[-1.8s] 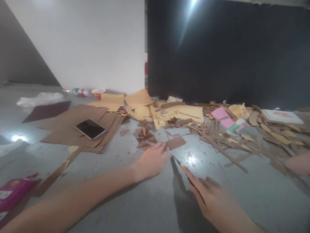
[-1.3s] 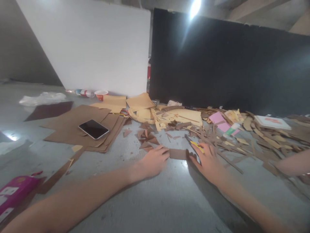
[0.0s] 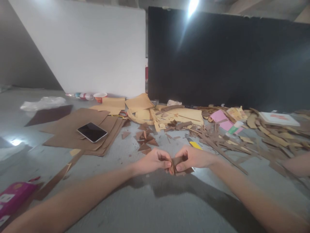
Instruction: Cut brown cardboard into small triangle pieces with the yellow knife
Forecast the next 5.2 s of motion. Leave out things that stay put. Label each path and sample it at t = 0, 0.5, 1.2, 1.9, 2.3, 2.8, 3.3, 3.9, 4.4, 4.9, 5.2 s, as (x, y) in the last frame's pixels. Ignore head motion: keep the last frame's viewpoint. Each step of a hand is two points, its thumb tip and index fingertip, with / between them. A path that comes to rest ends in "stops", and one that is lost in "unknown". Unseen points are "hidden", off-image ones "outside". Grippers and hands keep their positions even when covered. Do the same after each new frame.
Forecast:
yellow utility knife: (196, 146) (196, 146) (196, 146) (196, 146) (196, 146) (196, 146) (196, 146) (196, 146) (198, 151) (196, 145) (182, 156)
brown cardboard strip: (179, 165) (178, 162) (176, 154) (173, 156) (173, 157) (173, 156) (172, 157) (175, 156) (179, 156) (174, 151) (178, 150)
left hand: (174, 166)/(170, 170) (174, 162)/(169, 166) (165, 165)/(172, 162) (165, 170)/(170, 161) (164, 171)/(171, 162) (165, 170)/(171, 163) (165, 170)/(171, 163) (164, 172)/(171, 164) (165, 171)/(173, 163) (164, 167)/(170, 157) (162, 170)/(170, 158)
right hand: (176, 172)/(173, 175) (175, 166)/(175, 170) (176, 155)/(179, 154) (171, 155)/(173, 155) (173, 152)/(173, 155) (171, 152)/(173, 156) (172, 151)/(174, 157) (175, 158)/(178, 162) (195, 137)/(194, 137) (199, 156)/(193, 144) (190, 173)/(180, 158)

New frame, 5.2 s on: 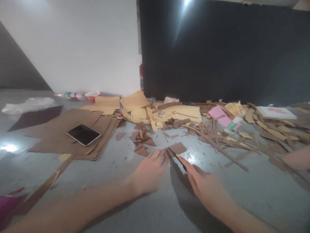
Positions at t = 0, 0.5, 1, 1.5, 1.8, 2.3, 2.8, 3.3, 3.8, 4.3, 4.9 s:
yellow utility knife: (180, 161) (178, 163) (175, 165) (174, 162) (173, 162) (173, 164) (174, 163) (173, 162) (172, 161) (177, 164) (178, 167)
left hand: (161, 172)/(168, 158) (163, 169)/(166, 160) stops
right hand: (189, 173)/(179, 158) (182, 177)/(174, 163) (182, 179)/(173, 163) (182, 178)/(173, 162) (181, 177)/(172, 161) (180, 176)/(172, 161) (181, 174)/(172, 159) (181, 174)/(173, 159) (180, 173)/(171, 158) (179, 169)/(172, 156) (182, 170)/(174, 157)

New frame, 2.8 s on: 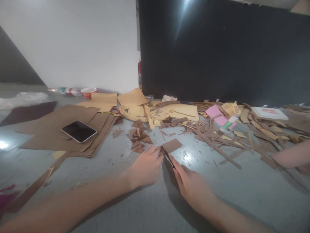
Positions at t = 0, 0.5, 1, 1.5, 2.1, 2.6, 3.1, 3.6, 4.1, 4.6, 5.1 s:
yellow utility knife: (170, 161) (169, 160) (168, 159) (173, 163) (174, 165) (175, 168) (176, 169) (192, 156) (188, 144) (194, 149) (194, 149)
brown cardboard strip: (171, 146) (171, 146) (171, 146) (172, 145) (173, 148) (173, 148) (173, 148) (174, 152) (174, 165) (173, 162) (184, 158)
left hand: (160, 164)/(164, 157) (160, 164)/(165, 157) (159, 164)/(164, 158) (158, 163)/(164, 157) (159, 164)/(165, 157) (158, 164)/(165, 159) (157, 167)/(164, 159) (158, 165)/(163, 163) (167, 166)/(164, 157) (167, 168)/(167, 157) (177, 168)/(173, 175)
right hand: (176, 172)/(169, 157) (177, 172)/(169, 157) (176, 171)/(168, 156) (175, 166)/(168, 154) (178, 168)/(170, 155) (178, 173)/(171, 159) (181, 179)/(172, 164) (191, 159)/(185, 146) (181, 155)/(182, 149) (175, 166)/(177, 159) (176, 158)/(181, 166)

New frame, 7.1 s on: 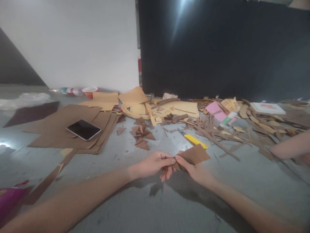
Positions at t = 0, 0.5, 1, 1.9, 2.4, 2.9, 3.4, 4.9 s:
brown cardboard strip: (192, 156) (190, 158) (188, 161) (169, 148) (170, 149) (169, 149) stops
small brown cardboard triangle: hidden (171, 155) (158, 138) stops
left hand: (179, 161)/(175, 171) (172, 150)/(166, 163) (169, 149)/(172, 149) (166, 144)/(163, 143) (170, 145)/(169, 146) (172, 149)/(172, 154) (173, 150)/(167, 155) (172, 149)/(173, 153)

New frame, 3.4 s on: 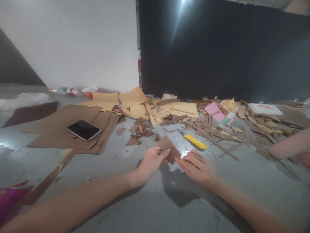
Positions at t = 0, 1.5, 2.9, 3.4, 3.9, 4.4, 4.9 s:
brown cardboard strip: (169, 149) (168, 151) (172, 168) (173, 163) (171, 164) (175, 153) (173, 154)
left hand: (173, 149)/(167, 155) (172, 149)/(173, 152) (174, 157)/(174, 163) (173, 156)/(174, 161) (172, 157)/(169, 164) (168, 165)/(175, 159) (170, 169)/(176, 162)
right hand: (181, 161)/(175, 161) (177, 154)/(178, 158) (177, 155)/(178, 160) (179, 152)/(182, 158) (178, 156)/(178, 161) (179, 150)/(179, 155) (179, 154)/(179, 159)

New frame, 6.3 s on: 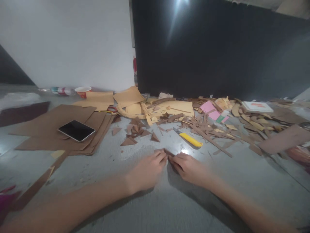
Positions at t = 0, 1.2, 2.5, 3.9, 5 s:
brown cardboard strip: (167, 153) (170, 155) (170, 156) (169, 155) (166, 163)
right hand: (175, 163)/(172, 167) (176, 161)/(172, 153) (182, 162)/(173, 154) (179, 164)/(170, 153) (173, 165)/(168, 155)

